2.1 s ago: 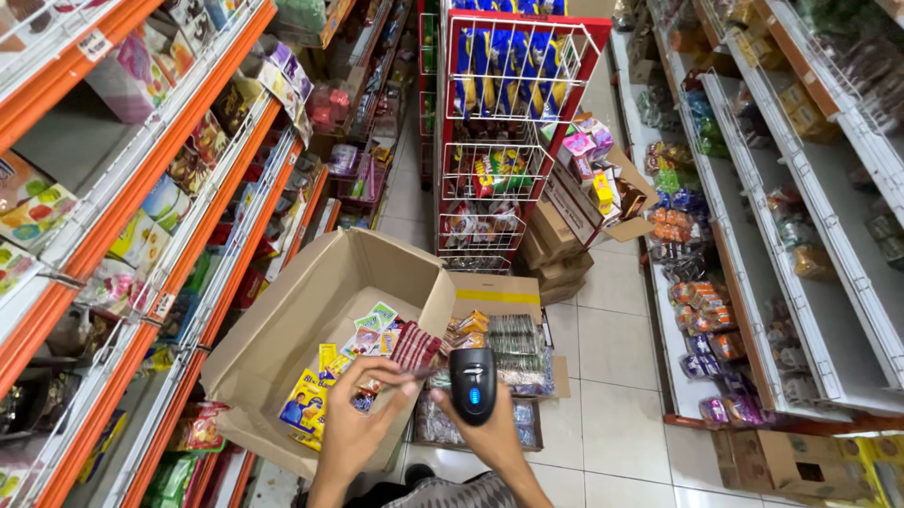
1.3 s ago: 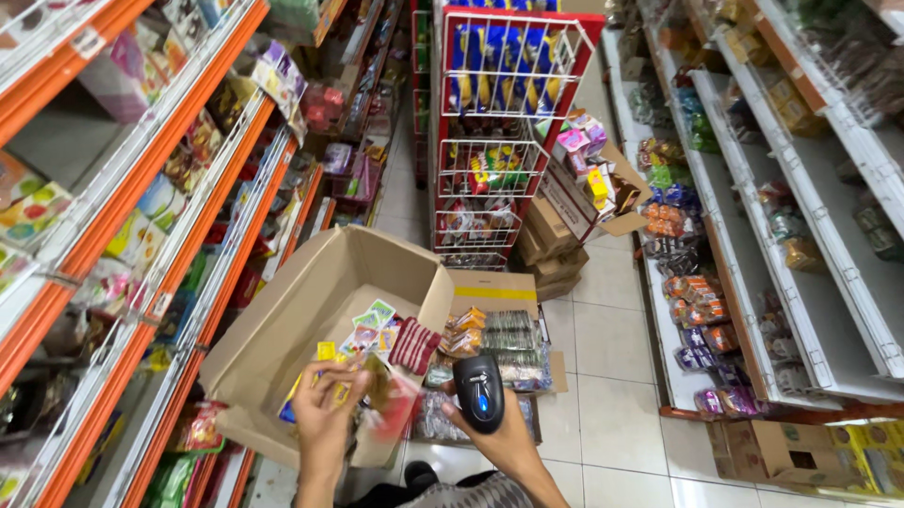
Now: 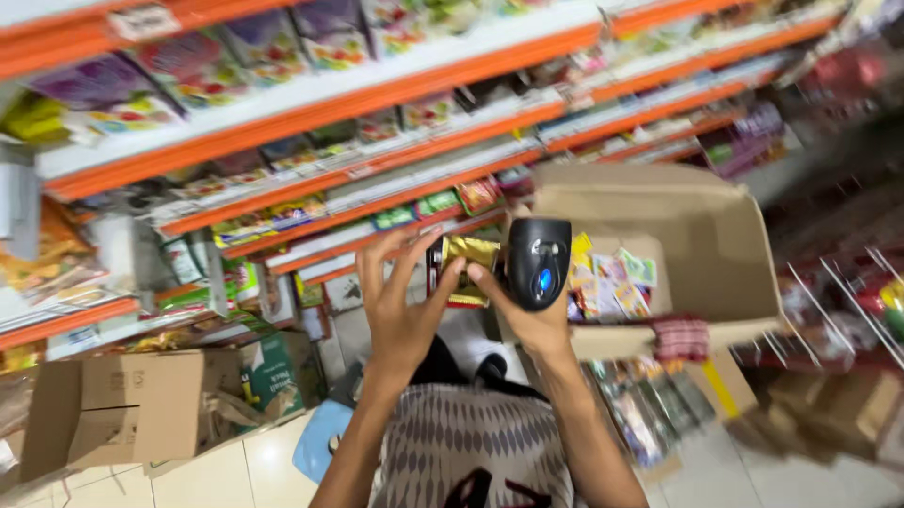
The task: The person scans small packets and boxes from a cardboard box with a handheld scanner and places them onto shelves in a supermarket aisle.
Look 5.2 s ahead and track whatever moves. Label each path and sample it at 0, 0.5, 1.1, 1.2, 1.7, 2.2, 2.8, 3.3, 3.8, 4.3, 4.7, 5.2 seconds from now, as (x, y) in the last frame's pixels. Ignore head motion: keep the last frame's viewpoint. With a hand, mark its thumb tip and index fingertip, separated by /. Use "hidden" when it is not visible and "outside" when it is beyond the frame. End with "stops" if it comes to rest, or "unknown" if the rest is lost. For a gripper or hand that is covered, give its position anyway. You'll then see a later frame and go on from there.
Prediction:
black handheld barcode scanner: (537, 262) (404, 201) (393, 138) (383, 125) outside outside outside (402, 125) (690, 424) (679, 455) (687, 433) (662, 412)
red and gold Nutrijell packet: (463, 271) (333, 211) (315, 195) (314, 194) outside outside outside outside hidden hidden hidden hidden
left hand: (456, 267)/(433, 236) (312, 222)/(304, 193) (314, 251)/(307, 183) (296, 250)/(306, 182) outside outside outside (327, 90)/(316, 87) (575, 342)/(577, 338) (541, 350)/(539, 343) (586, 359)/(600, 349) (590, 266)/(597, 261)
right hand: (475, 273)/(500, 257) (350, 227)/(376, 204) (344, 168)/(365, 157) (338, 162)/(361, 150) (248, 1)/outside outside (217, 8)/(238, 15) (350, 128)/(364, 130) (652, 395)/(658, 407) (641, 437)/(646, 440) (651, 419)/(660, 419) (629, 392)/(642, 399)

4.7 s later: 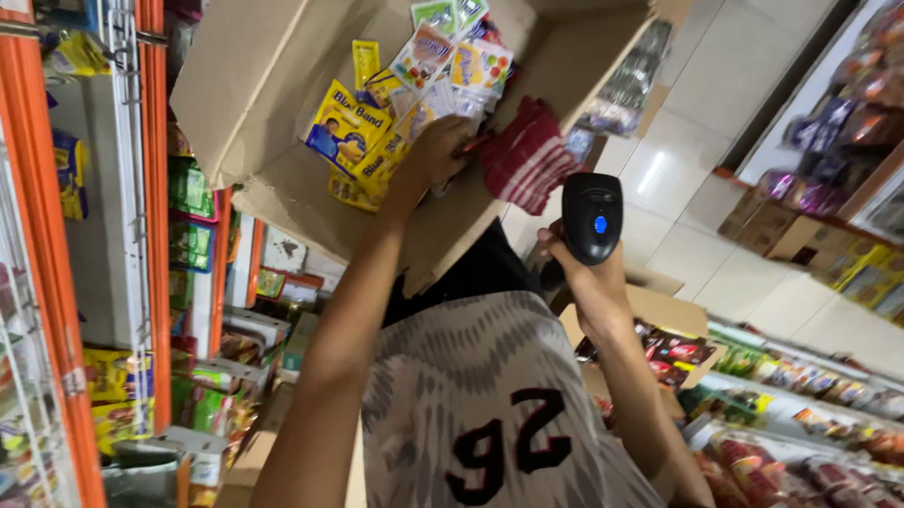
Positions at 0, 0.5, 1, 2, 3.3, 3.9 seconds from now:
black handheld barcode scanner: (592, 217) (555, 205) (514, 208) (533, 210) (497, 263) (451, 262)
red and gold Nutrijell packet: hidden hidden hidden hidden (417, 197) (389, 214)
gold foil packet: hidden hidden (391, 52) (350, 89) stops
left hand: (468, 158)/(471, 133) (380, 25)/(380, 8) (426, 96)/(447, 49) (431, 80)/(427, 33) (380, 226)/(368, 173) (356, 233)/(388, 203)
right hand: (545, 238)/(554, 227) (508, 215)/(528, 204) (468, 207)/(483, 205) (485, 205)/(500, 202) (440, 241)/(453, 225) (388, 250)/(415, 218)

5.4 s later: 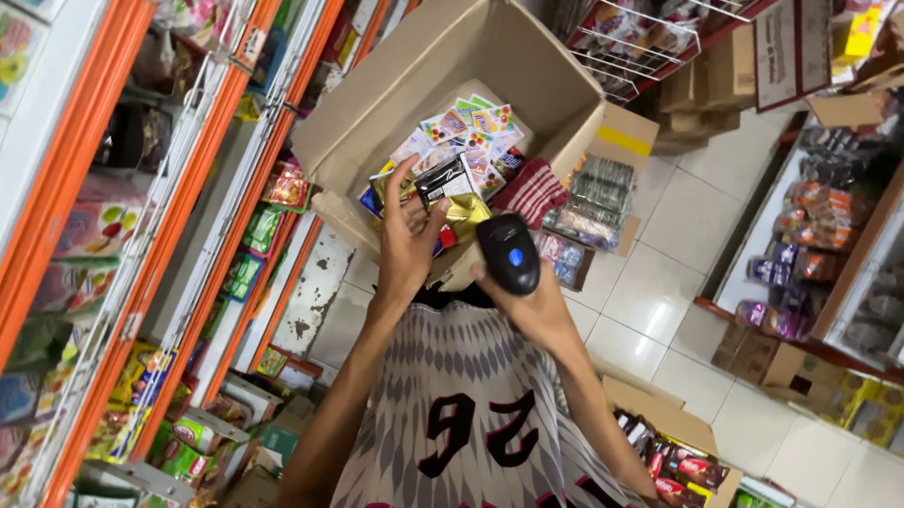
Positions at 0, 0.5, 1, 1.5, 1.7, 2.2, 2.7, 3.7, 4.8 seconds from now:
black handheld barcode scanner: (507, 254) (516, 271) (326, 256) outside outside outside outside outside (495, 287)
red and gold Nutrijell packet: (455, 199) (451, 202) (391, 259) (77, 282) outside outside outside outside outside
left hand: (445, 201)/(414, 157) (431, 215)/(396, 168) (248, 378)/(220, 317) outside outside outside outside outside (412, 230)/(406, 188)
right hand: (479, 265)/(494, 265) (467, 286)/(487, 276) (285, 309)/(293, 279) outside outside outside outside outside (470, 304)/(480, 304)

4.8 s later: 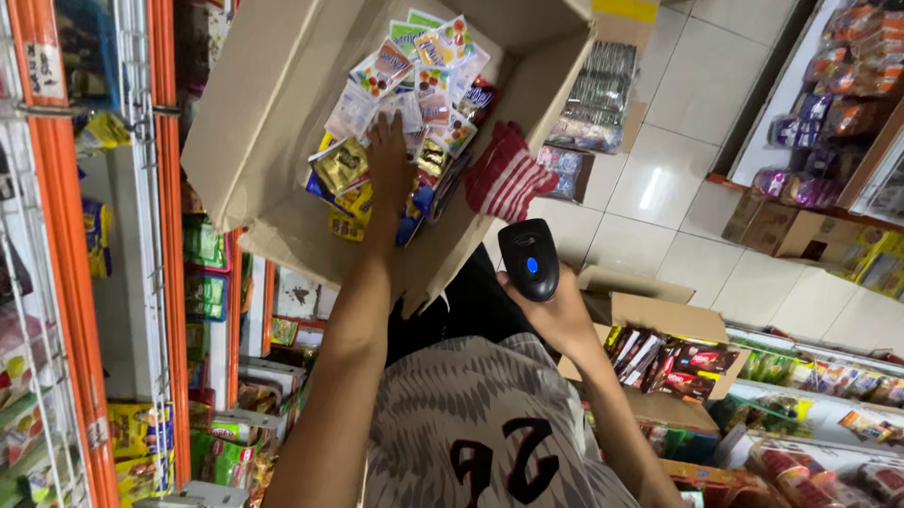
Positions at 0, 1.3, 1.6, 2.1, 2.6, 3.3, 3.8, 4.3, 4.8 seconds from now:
black handheld barcode scanner: (528, 258) (276, 478) (270, 503) outside outside outside outside outside hidden
white and peach Nutrijell sachet: (401, 119) (157, 441) (158, 469) outside outside outside outside outside outside
left hand: (410, 165)/(396, 113) (133, 461)/(112, 454) (130, 489)/(109, 481) outside outside outside outside outside outside
right hand: (500, 283)/(511, 279) (315, 490)/(300, 472) outside/(295, 503) outside outside outside outside outside outside

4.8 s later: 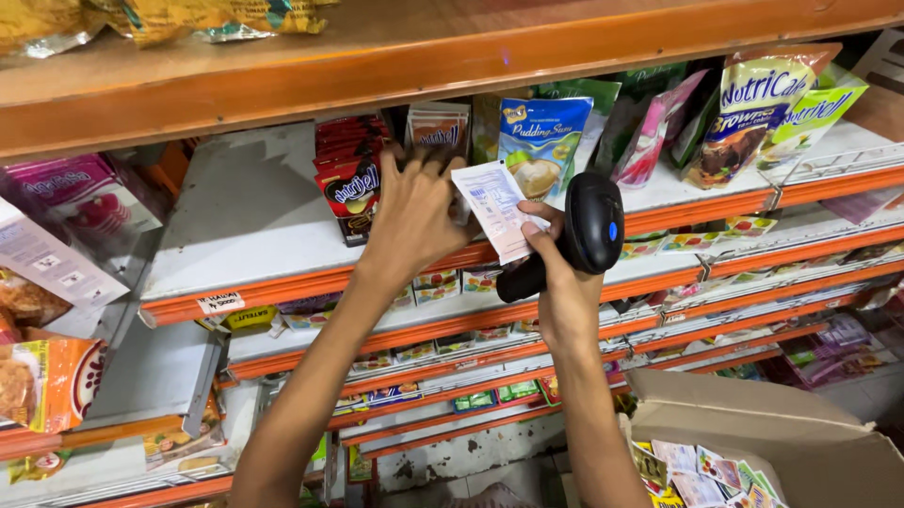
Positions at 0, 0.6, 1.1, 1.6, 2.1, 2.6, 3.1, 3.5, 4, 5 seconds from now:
black handheld barcode scanner: (592, 223) (542, 158) (502, 145) (496, 241) (515, 252) (572, 336) (467, 248) (473, 242) (507, 253) outside
white and peach Nutrijell sachet: (499, 210) (451, 186) (458, 169) (458, 163) (459, 173) (448, 169) (449, 184) (456, 178) (475, 180) hidden
stack of white Nutrijell sachets: (438, 134) (437, 132) (437, 132) (437, 132) (437, 132) (437, 132) (452, 134) (458, 131) (473, 128) hidden
left hand: (480, 220)/(456, 158) (480, 241)/(465, 212) (478, 239)/(468, 209) (496, 268)/(470, 198) (489, 264)/(472, 196) (472, 206)/(438, 160) (428, 167)/(426, 138) (443, 152)/(449, 126) (479, 181)/(480, 156) (673, 493)/(678, 480)
right hand: (530, 231)/(537, 214) (485, 194)/(494, 167) (483, 175)/(497, 151) (487, 265)/(488, 204) (497, 268)/(497, 207) (521, 319)/(536, 294) (468, 266)/(470, 221) (471, 261)/(473, 222) (491, 266)/(497, 225) outside

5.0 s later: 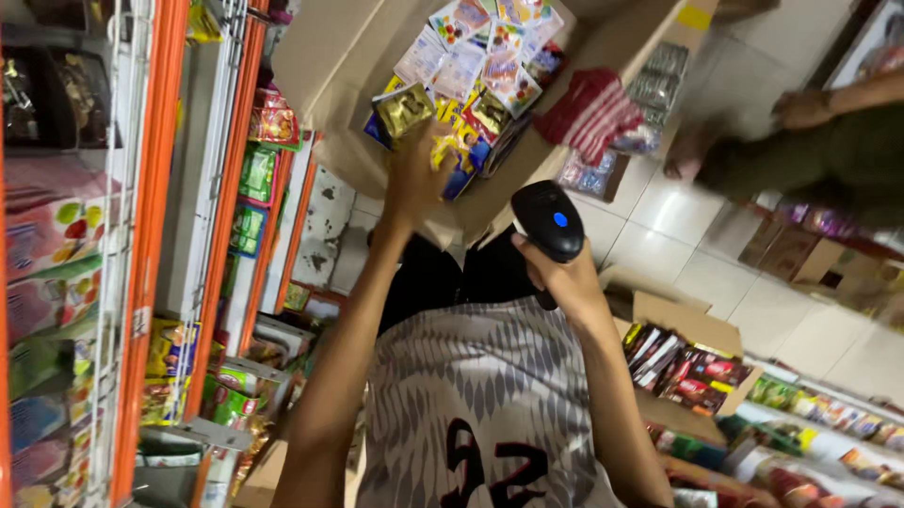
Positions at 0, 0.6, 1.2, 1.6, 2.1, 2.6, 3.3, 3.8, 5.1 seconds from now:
black handheld barcode scanner: (548, 220) (545, 150) (519, 110) (413, 180) (522, 272) (464, 296) (504, 252) (492, 264) outside
white and peach Nutrijell sachet: (459, 71) (459, 71) (447, 178) (371, 185) (275, 264) (381, 251) (385, 230) (359, 223) outside
left hand: (454, 150)/(449, 130) (457, 122)/(452, 85) (408, 181)/(403, 149) (377, 198)/(394, 170) (275, 257)/(257, 242) (339, 268)/(342, 253) (343, 245)/(353, 238) (311, 256)/(324, 246) outside
right hand: (518, 236)/(531, 251) (524, 176)/(531, 183) (468, 169)/(496, 153) (402, 232)/(397, 212) (543, 298)/(522, 276) (494, 314)/(477, 295) (516, 274)/(500, 259) (497, 290)/(485, 271) outside

